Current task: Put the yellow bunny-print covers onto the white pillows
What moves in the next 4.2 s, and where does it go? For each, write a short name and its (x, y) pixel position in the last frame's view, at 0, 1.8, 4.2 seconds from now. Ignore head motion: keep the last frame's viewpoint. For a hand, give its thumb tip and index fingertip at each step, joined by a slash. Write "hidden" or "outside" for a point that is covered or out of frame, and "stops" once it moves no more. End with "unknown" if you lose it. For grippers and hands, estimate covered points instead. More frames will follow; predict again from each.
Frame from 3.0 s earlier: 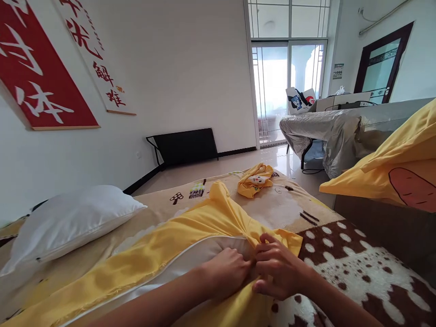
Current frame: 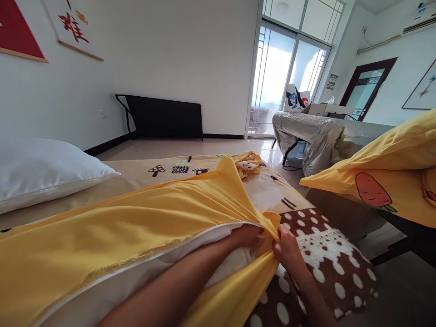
yellow bunny-print pillow cover: (146, 223) (146, 217) (157, 220)
white pillow: (143, 272) (158, 255) (156, 263)
left hand: (257, 241)/(264, 238) (253, 216)/(255, 209) (257, 214)/(263, 213)
right hand: (279, 243)/(275, 238) (254, 211)/(250, 211) (259, 214)/(257, 214)

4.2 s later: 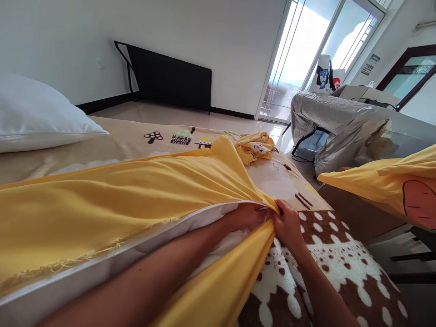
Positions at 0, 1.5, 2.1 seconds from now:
yellow bunny-print pillow cover: (136, 200) (145, 199) (139, 199)
right hand: (272, 211)/(269, 210) (282, 201)/(275, 202) (275, 212)/(275, 211)

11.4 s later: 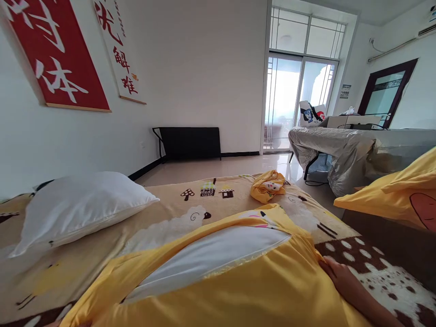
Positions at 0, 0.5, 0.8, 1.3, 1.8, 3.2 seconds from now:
yellow bunny-print pillow cover: (221, 292) (224, 287) (222, 282) (215, 228) (229, 226) (221, 233)
white pillow: (215, 254) (213, 248) (209, 251) (207, 259) (186, 264) (195, 274)
right hand: (320, 260)/(320, 270) (272, 221)/(273, 218) (267, 227)/(264, 230) (293, 209)/(285, 209) (295, 207)/(285, 199) (296, 209)/(288, 203)

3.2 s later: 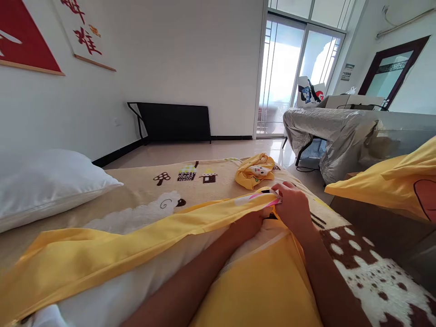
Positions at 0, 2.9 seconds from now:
white pillow: (150, 277) (145, 291)
right hand: (281, 200)/(271, 192) (274, 204)/(260, 194)

